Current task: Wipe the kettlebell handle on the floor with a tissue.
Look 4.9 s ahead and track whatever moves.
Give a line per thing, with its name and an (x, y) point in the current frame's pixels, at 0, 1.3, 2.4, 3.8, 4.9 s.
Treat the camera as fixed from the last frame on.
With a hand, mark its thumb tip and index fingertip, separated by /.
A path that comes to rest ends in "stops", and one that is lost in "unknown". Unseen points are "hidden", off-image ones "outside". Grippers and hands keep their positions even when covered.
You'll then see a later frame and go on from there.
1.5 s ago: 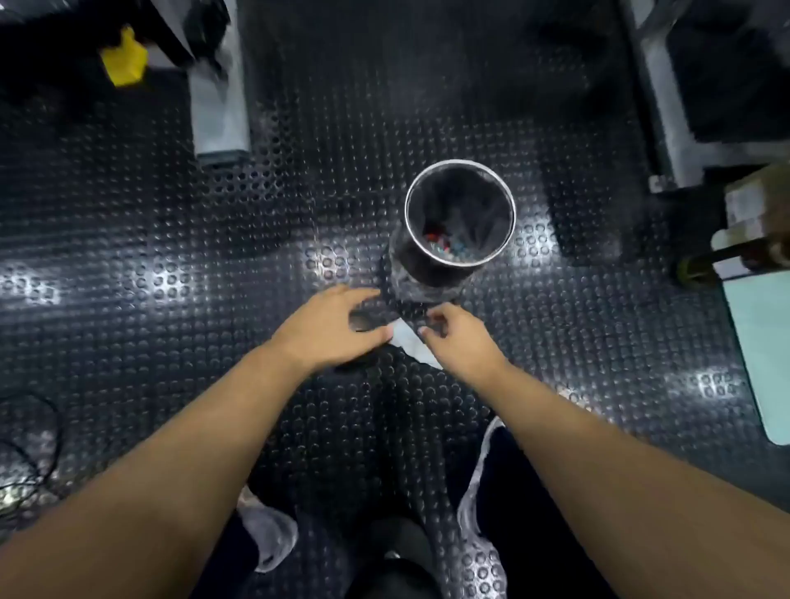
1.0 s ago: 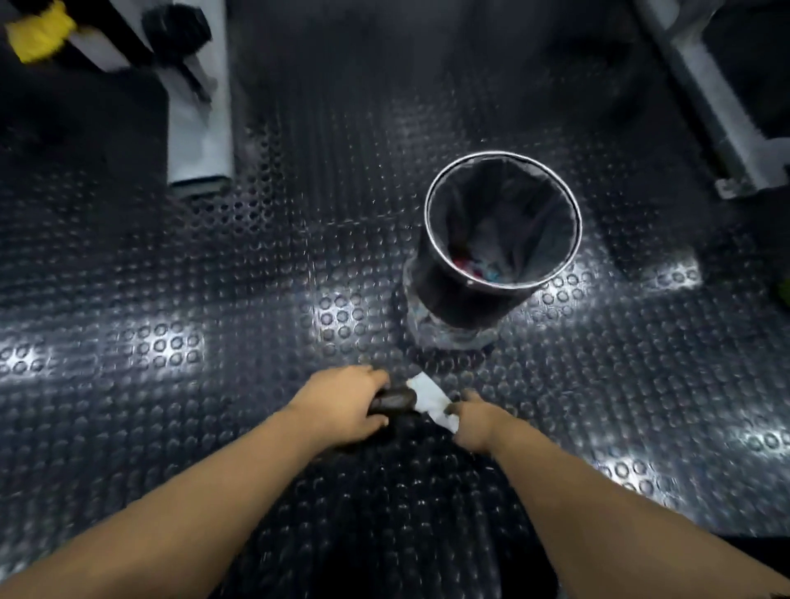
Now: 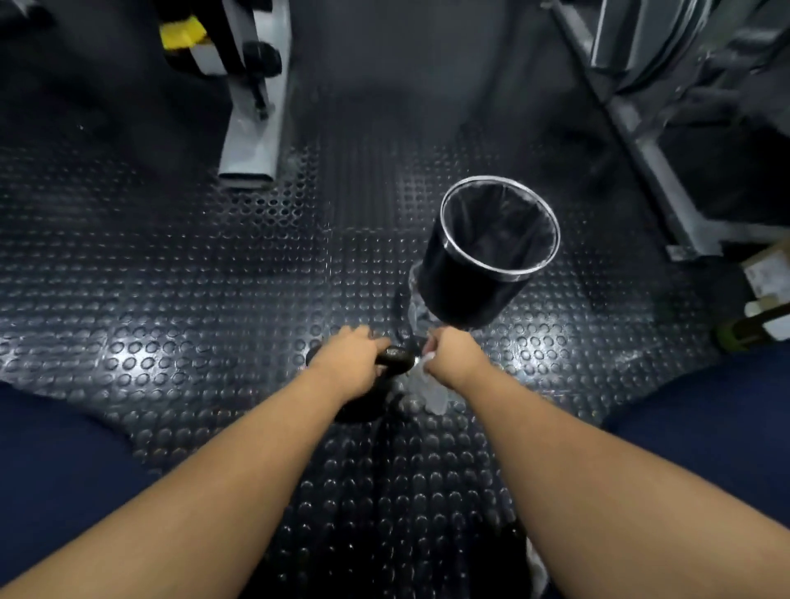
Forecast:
white tissue: (428, 385) (441, 385) (403, 371) (413, 365) (406, 382)
left hand: (376, 366)/(387, 340) (343, 369)/(369, 355) (385, 364)/(388, 336) (379, 364)/(389, 337) (377, 367)/(383, 349)
right hand: (437, 362)/(430, 356) (454, 334)/(463, 362) (418, 340)/(388, 351) (431, 331)/(403, 351) (418, 327)/(399, 349)

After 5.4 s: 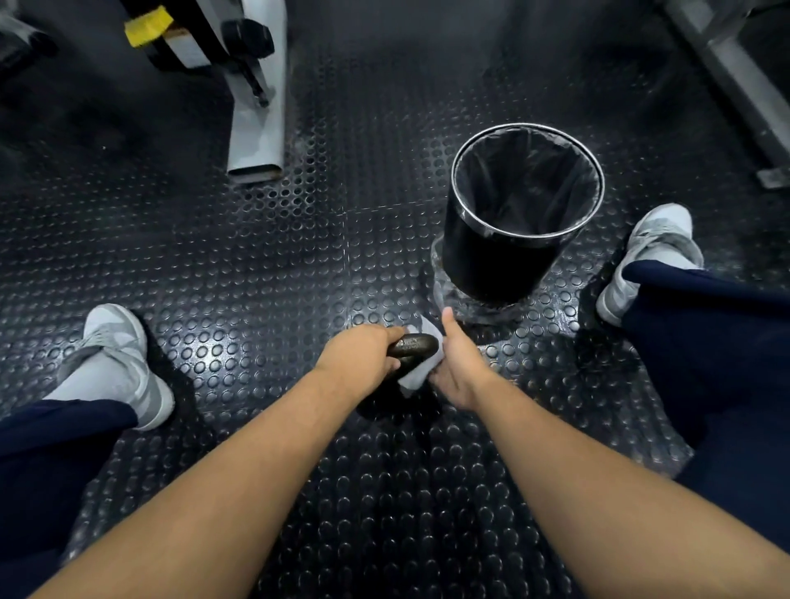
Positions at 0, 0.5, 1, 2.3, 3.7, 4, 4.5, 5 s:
white tissue: (423, 361) (429, 369) (429, 358) (431, 355) (447, 360) (441, 347) (437, 352) (435, 368)
left hand: (395, 358)/(403, 330) (394, 356)/(399, 330) (394, 355)/(402, 329) (393, 354)/(399, 321) (377, 353)/(395, 326) stops
right hand: (444, 306)/(409, 336) (414, 296)/(414, 329) (439, 280)/(423, 317) (420, 288)/(418, 326) (389, 306)/(406, 326) (382, 302)/(416, 342) (376, 300)/(410, 336) (374, 305)/(404, 335)

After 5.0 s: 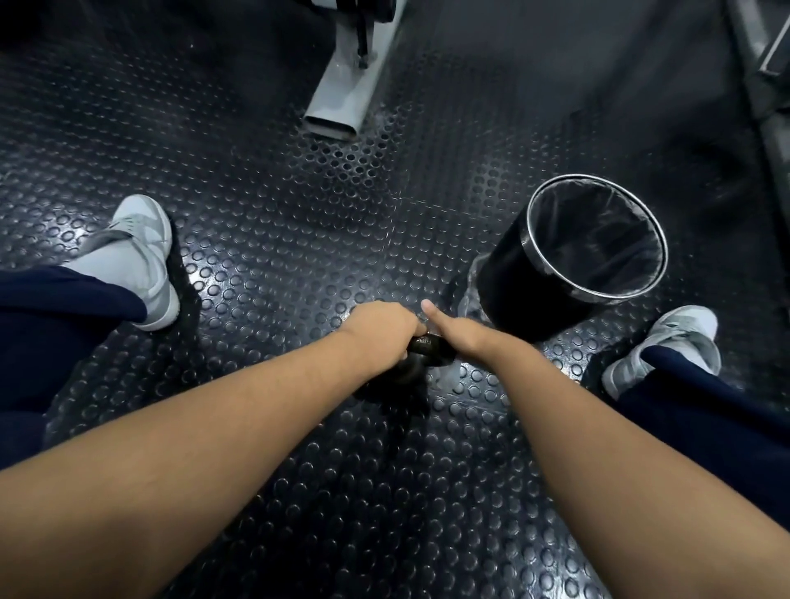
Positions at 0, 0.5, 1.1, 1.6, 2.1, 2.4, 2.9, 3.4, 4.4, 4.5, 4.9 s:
white tissue: (447, 375) (440, 381) (440, 378) (447, 375) (449, 379) (451, 375) (459, 367) (453, 367) (444, 370) (454, 361) (437, 372)
right hand: (417, 296)/(425, 335) (426, 298)/(428, 337) (431, 301)/(430, 333) (432, 295)/(432, 334) (439, 305)/(439, 343) (437, 299)/(448, 331) (430, 297)/(445, 322) (429, 297)/(441, 324) (421, 303)/(440, 328) (423, 297)/(445, 327) (424, 309)/(441, 340)

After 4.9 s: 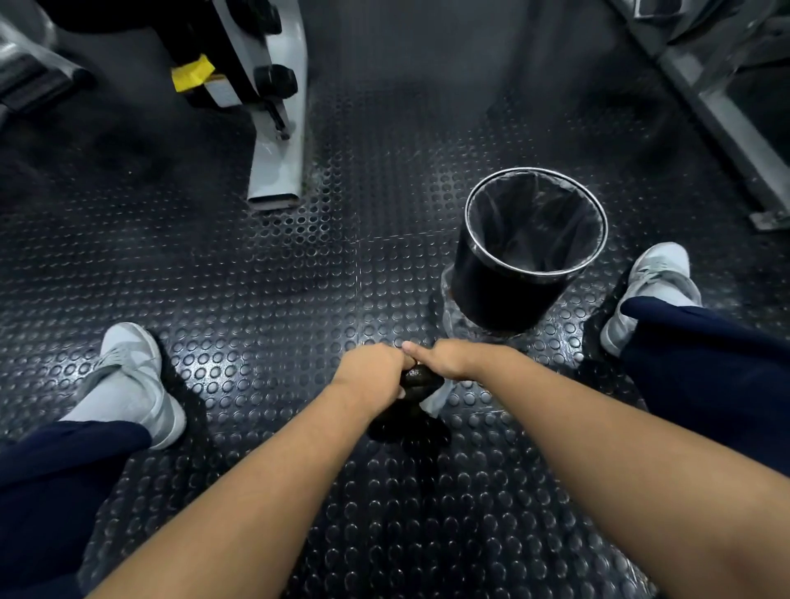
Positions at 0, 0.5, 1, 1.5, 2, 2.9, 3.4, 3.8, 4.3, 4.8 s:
white tissue: (437, 396) (435, 399) (435, 398) (434, 399) (429, 398) (424, 390) (425, 389) (427, 388) (427, 388) (420, 390)
right hand: (403, 343)/(432, 364) (392, 339)/(415, 365) (388, 340)/(410, 366) (396, 337)/(418, 363) (434, 322)/(431, 357) (466, 340)/(426, 364) (464, 334)/(427, 364) (464, 334)/(428, 367) (463, 329)/(429, 362) (461, 331)/(421, 357)

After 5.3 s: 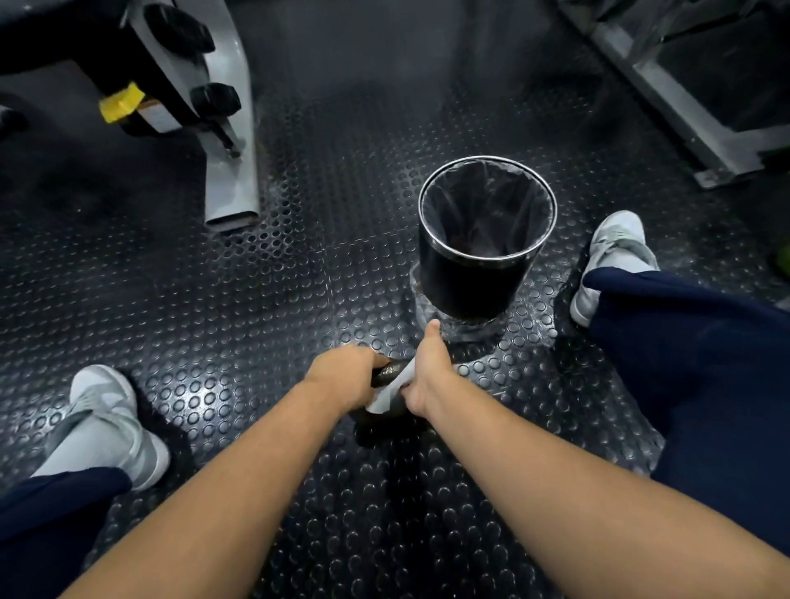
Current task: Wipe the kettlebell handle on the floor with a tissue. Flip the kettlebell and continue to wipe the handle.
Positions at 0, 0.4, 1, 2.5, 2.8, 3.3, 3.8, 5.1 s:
white tissue: (393, 389) (411, 364) (408, 371) (399, 381) (405, 388) (405, 389) (403, 388) (385, 421)
left hand: (371, 386)/(385, 375) (374, 402)/(376, 361) (368, 419)/(378, 354) (363, 390)/(389, 353) (359, 394)/(388, 357) (366, 390)/(389, 362) (376, 392)/(389, 368) (368, 413)/(384, 415)
right hand: (422, 315)/(389, 356) (432, 311)/(396, 345) (418, 300)/(398, 338) (420, 318)/(391, 358) (428, 325)/(397, 359) (422, 326)/(394, 354) (420, 323)/(392, 357) (427, 349)/(428, 356)

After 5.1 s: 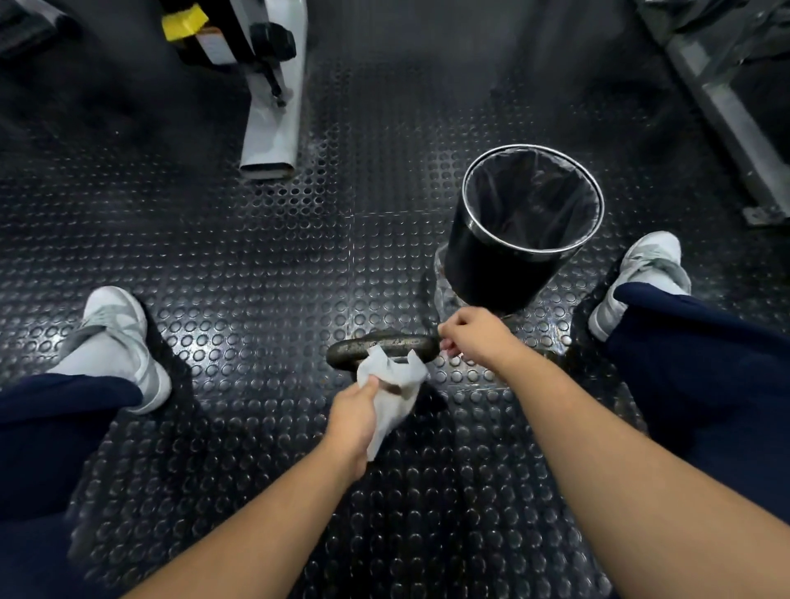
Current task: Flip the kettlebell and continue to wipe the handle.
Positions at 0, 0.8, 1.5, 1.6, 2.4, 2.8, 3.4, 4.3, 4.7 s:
white tissue: (390, 392) (412, 357) (405, 355) (402, 337) (407, 358) (396, 326) (401, 323) (402, 328) (412, 364)
left hand: (375, 380)/(389, 385) (446, 383)/(434, 377) (449, 417)/(431, 393) (431, 409)/(415, 376) (446, 403)/(425, 383) (433, 407)/(419, 382) (435, 410)/(419, 378) (447, 415)/(428, 380) (459, 427)/(432, 395)
right hand: (444, 329)/(443, 336) (437, 348)/(414, 335) (428, 355)/(424, 320) stops

